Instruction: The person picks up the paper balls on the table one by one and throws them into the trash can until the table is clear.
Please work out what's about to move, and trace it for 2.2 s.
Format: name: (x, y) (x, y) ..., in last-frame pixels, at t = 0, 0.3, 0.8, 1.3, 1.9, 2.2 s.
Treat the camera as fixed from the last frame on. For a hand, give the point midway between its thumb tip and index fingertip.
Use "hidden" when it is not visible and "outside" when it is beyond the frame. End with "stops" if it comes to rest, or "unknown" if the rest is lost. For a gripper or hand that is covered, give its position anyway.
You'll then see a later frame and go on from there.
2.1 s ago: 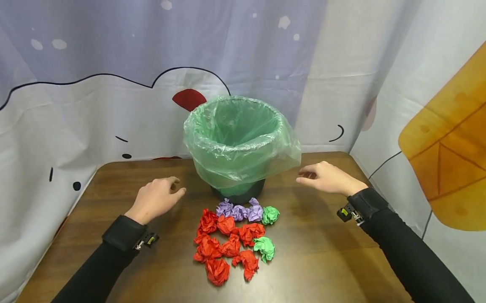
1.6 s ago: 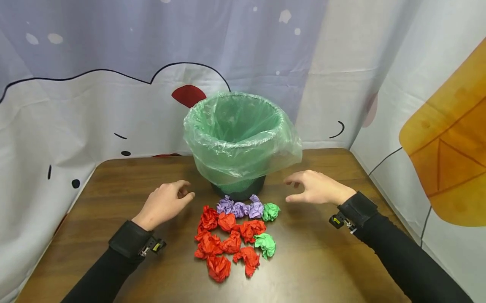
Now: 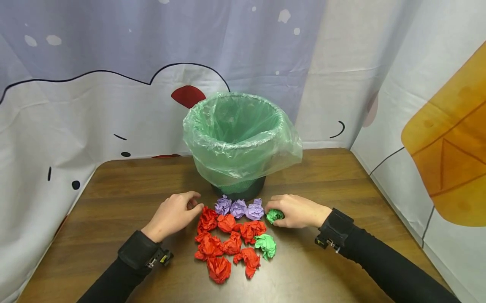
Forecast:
green crumpled paper ball: (275, 216) (276, 214) (281, 196) (283, 174) (275, 121) (266, 111)
right hand: (267, 217) (268, 215) (273, 198) (275, 177) (266, 125) (256, 114)

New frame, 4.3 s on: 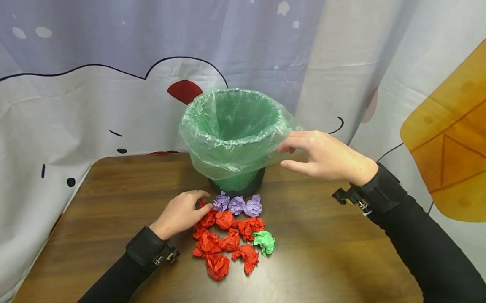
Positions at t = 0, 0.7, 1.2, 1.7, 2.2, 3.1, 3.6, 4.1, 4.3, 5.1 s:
red crumpled paper ball: (207, 218) (207, 218) (207, 218) (206, 214) (205, 215) (191, 201) (177, 182) (165, 164) (162, 153) (174, 110)
left hand: (209, 200) (211, 201) (213, 204) (212, 205) (210, 206) (193, 193) (178, 172) (166, 154) (162, 143) (168, 99)
right hand: (278, 161) (278, 185) (275, 190) (276, 192) (277, 193) (277, 195) (278, 195) (278, 196) (277, 197) (277, 202)

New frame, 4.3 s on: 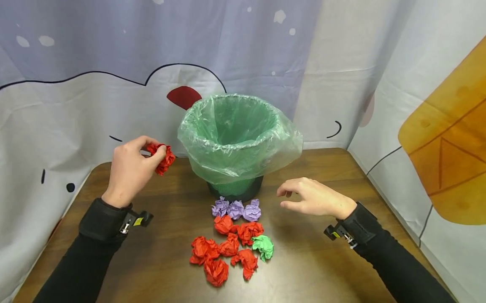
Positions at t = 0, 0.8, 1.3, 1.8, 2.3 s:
red crumpled paper ball: (161, 157) (172, 115) (199, 106) (208, 114) (215, 115)
left hand: (161, 147) (166, 104) (196, 97) (206, 107) (216, 111)

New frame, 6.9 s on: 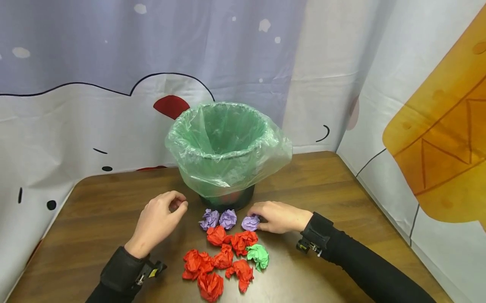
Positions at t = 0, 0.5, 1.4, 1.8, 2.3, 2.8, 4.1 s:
purple crumpled paper ball: (251, 223) (255, 221) (261, 207) (261, 203) (263, 189) (264, 160) hidden
right hand: (250, 221) (254, 218) (260, 206) (260, 201) (262, 188) (265, 160) (251, 130)

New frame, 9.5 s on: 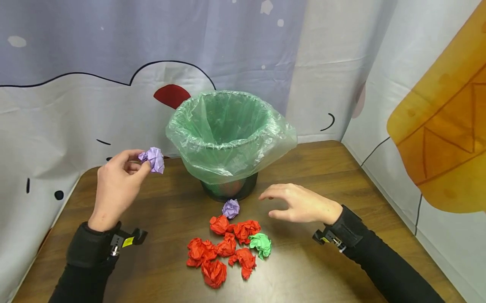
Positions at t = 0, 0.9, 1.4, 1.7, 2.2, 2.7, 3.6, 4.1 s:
purple crumpled paper ball: (153, 160) (168, 115) (191, 112) (201, 118) hidden hidden hidden hidden
left hand: (147, 158) (160, 112) (184, 110) (195, 113) (193, 120) (170, 135) (172, 170) (180, 181)

